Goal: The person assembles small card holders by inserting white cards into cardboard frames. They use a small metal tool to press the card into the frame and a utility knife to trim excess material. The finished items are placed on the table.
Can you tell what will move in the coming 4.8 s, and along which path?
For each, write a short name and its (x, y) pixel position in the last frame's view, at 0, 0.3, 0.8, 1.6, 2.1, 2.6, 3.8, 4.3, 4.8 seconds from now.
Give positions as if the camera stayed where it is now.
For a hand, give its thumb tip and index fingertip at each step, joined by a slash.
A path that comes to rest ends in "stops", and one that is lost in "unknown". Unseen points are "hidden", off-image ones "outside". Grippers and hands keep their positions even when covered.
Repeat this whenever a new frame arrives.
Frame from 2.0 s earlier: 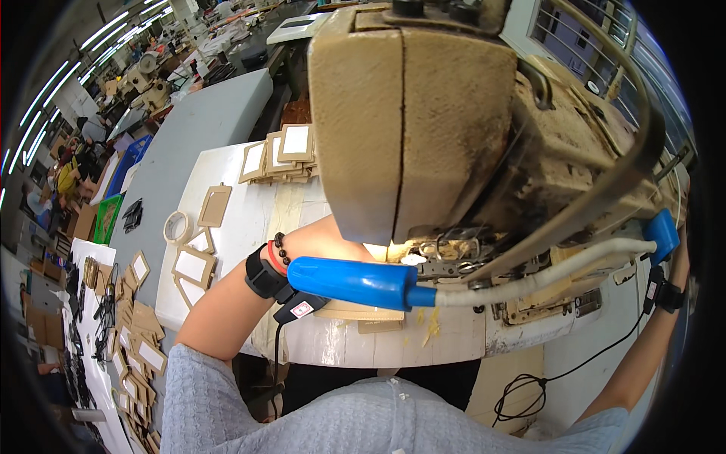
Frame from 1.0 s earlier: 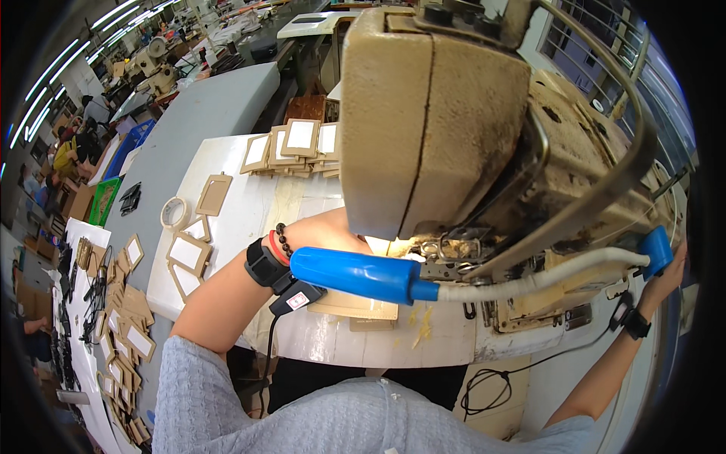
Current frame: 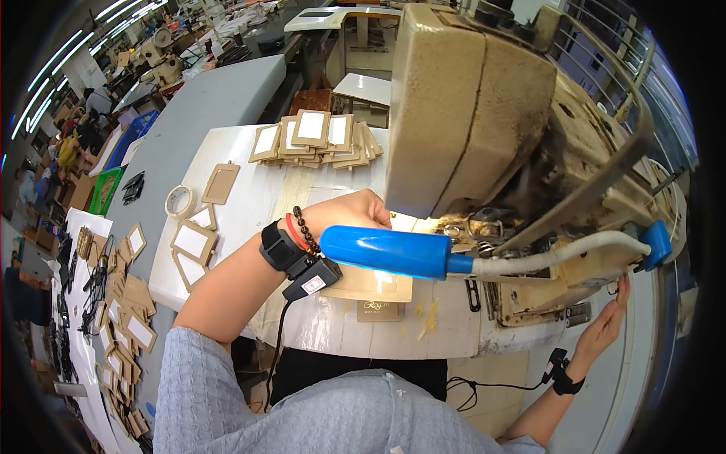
left hand: (395, 244)/(387, 246) (395, 246)/(388, 243) (394, 242)/(391, 242) (400, 240)/(396, 241) (406, 244)/(398, 247) (406, 246)/(396, 250) (391, 247)/(386, 247) (392, 242)/(393, 236) (401, 255)/(415, 221)
right hand: (615, 301)/(621, 278) (614, 300)/(621, 278) (614, 299)/(620, 276) (603, 307)/(612, 286) stops

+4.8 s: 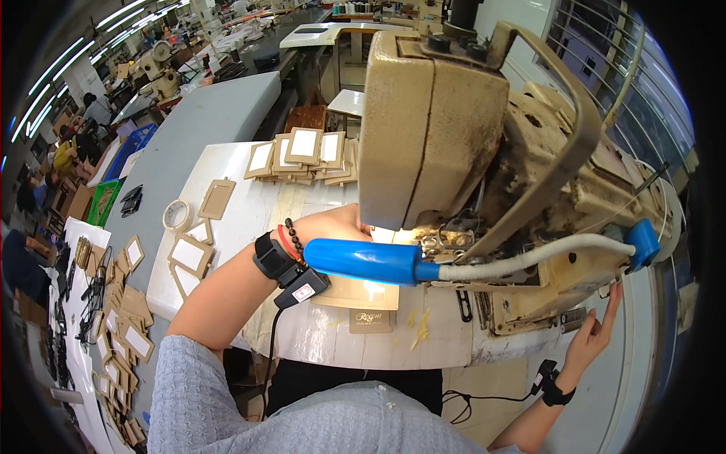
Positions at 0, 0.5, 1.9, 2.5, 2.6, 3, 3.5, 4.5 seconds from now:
tan card holder with clear window: (357, 293) (355, 292) (272, 317) (313, 344) (315, 344) (311, 352) (323, 353) (333, 353)
black thread snips: (464, 305) (464, 305) (464, 305) (464, 305) (464, 305) (463, 304) (433, 331) (416, 296)
left hand: (388, 268)/(403, 235) (394, 260)/(413, 228) (279, 293)/(282, 296) (310, 329)/(310, 322) (312, 329)/(314, 322) (318, 333)/(322, 327) (326, 339)/(332, 325) (333, 334)/(339, 310)
right hand: (599, 312)/(616, 284) (588, 324)/(606, 291) (648, 306)/(639, 293) (427, 290)/(424, 277) (423, 291)/(419, 277) (466, 302)/(472, 294) (445, 337)/(447, 328) (417, 308)/(424, 292)

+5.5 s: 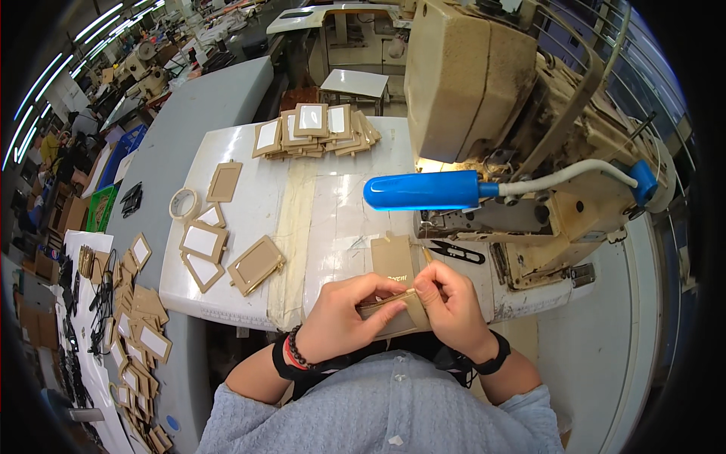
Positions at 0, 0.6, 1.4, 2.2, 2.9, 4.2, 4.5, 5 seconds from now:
tan card holder with clear window: (396, 316) (363, 275) (379, 271) (378, 281) (288, 122) stops
bunch of tan card holders: hidden hidden hidden hidden (120, 288) (120, 288) (119, 286) (77, 277)
left hand: (401, 307)/(402, 287) (382, 318)/(394, 316) (393, 307)/(398, 300) (342, 289)/(345, 278) (273, 143)/(256, 145) (140, 326)/(123, 277) (140, 309)/(131, 282) (90, 293)/(75, 286)
right hand: (417, 282)/(417, 292) (421, 312)/(408, 305) (412, 302)/(419, 294) (433, 287)/(426, 279) (490, 313)/(485, 301) (437, 320)/(433, 310) (433, 316)/(428, 308) (428, 317)/(425, 308)

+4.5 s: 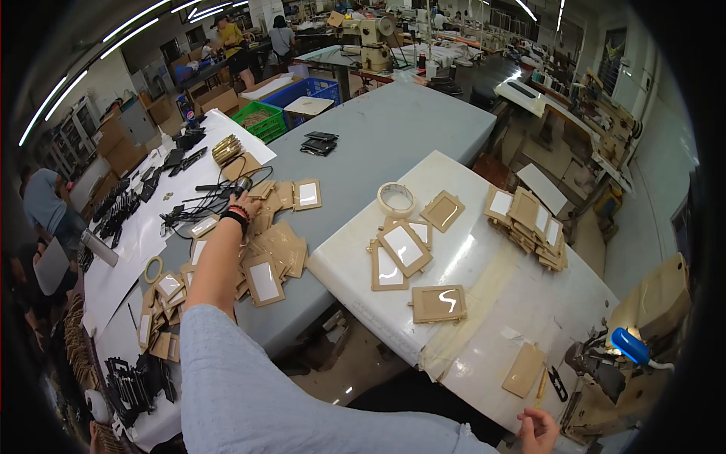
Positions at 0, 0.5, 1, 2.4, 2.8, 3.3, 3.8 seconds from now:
tan card holder with gold logo: (524, 370) (524, 370) (524, 370) (524, 370) (524, 370) (526, 358) (515, 355)
bunch of tan card holders: (256, 201) (243, 164) (454, 284) (436, 256) stops
tan card holder with white card: hidden hidden (433, 296) (452, 276) (491, 379) (504, 388) (477, 372)
left hand: (251, 232)/(261, 204) (231, 184)/(220, 164) (448, 294)/(439, 271) (445, 275)/(436, 232) (502, 366)/(500, 351) (500, 391)/(509, 365) (478, 371)/(483, 346)
right hand: (528, 418)/(526, 411) (522, 417)/(522, 410) (526, 436)/(529, 428) (527, 413)/(530, 408) (530, 388)/(540, 379) (502, 392)/(516, 370) (511, 389)/(519, 378)

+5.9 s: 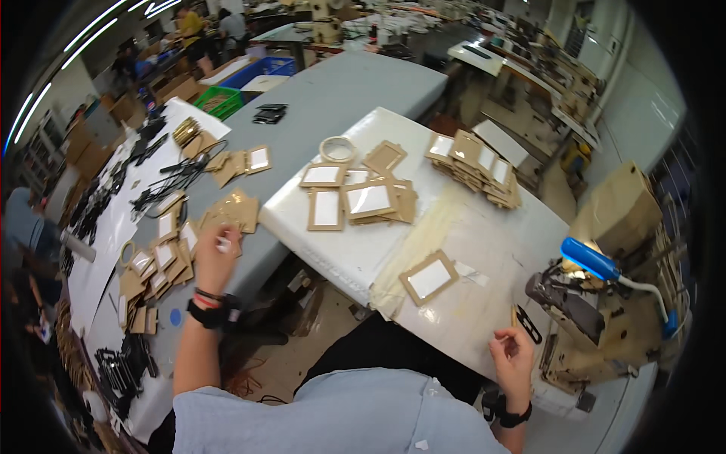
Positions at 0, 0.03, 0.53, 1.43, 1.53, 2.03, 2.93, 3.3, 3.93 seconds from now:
wooden-handled awl: (514, 319) (514, 319) (514, 319) (514, 319) (514, 319) (514, 319) (511, 321) (507, 328) (497, 325)
tan card holder with white card: (429, 278) (429, 278) (437, 286) (484, 294) (484, 294) (477, 297) stops
left hand: (236, 234)/(233, 230) (270, 245)/(265, 238) (434, 312)/(434, 265) (482, 307)/(480, 300) (483, 311)/(480, 300) (477, 311)/(477, 296) (477, 311)/(477, 291) (472, 308)/(472, 290) (475, 310)/(479, 291)
right hand: (491, 345)/(497, 337) (491, 345)/(497, 337) (486, 341)/(490, 335) (497, 321)/(507, 316) (494, 323)/(504, 315) (494, 325)/(504, 321) (507, 324)/(516, 318) (509, 337)/(510, 326) (496, 338)/(498, 316)

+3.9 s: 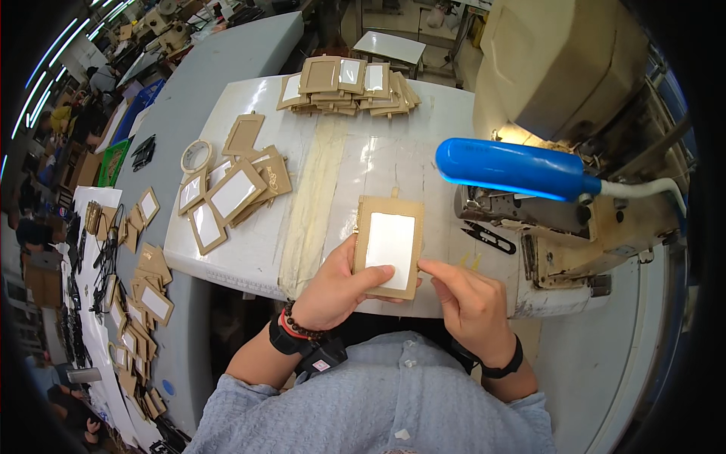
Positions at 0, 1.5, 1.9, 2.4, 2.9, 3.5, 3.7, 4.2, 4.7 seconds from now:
wooden-handled awl: (433, 272) (439, 283) (439, 288) (431, 292) (433, 297) (445, 290) stops
tan card holder with white card: (389, 247) (392, 249) (398, 253) (401, 256) (405, 259) (399, 252) stops
left hand: (392, 269)/(395, 236) (394, 273)/(391, 238) (398, 278)/(390, 242) (401, 279)/(398, 243) (402, 285)/(402, 248) (402, 275)/(398, 239) (403, 278)/(400, 242) stops
right hand: (441, 286)/(427, 264) (434, 284)/(433, 277) (420, 293)/(434, 285) (411, 304)/(441, 300) (416, 304)/(447, 305) (456, 294)/(452, 286) (454, 299)/(446, 287) (456, 300)/(445, 285) (440, 295)/(443, 290)

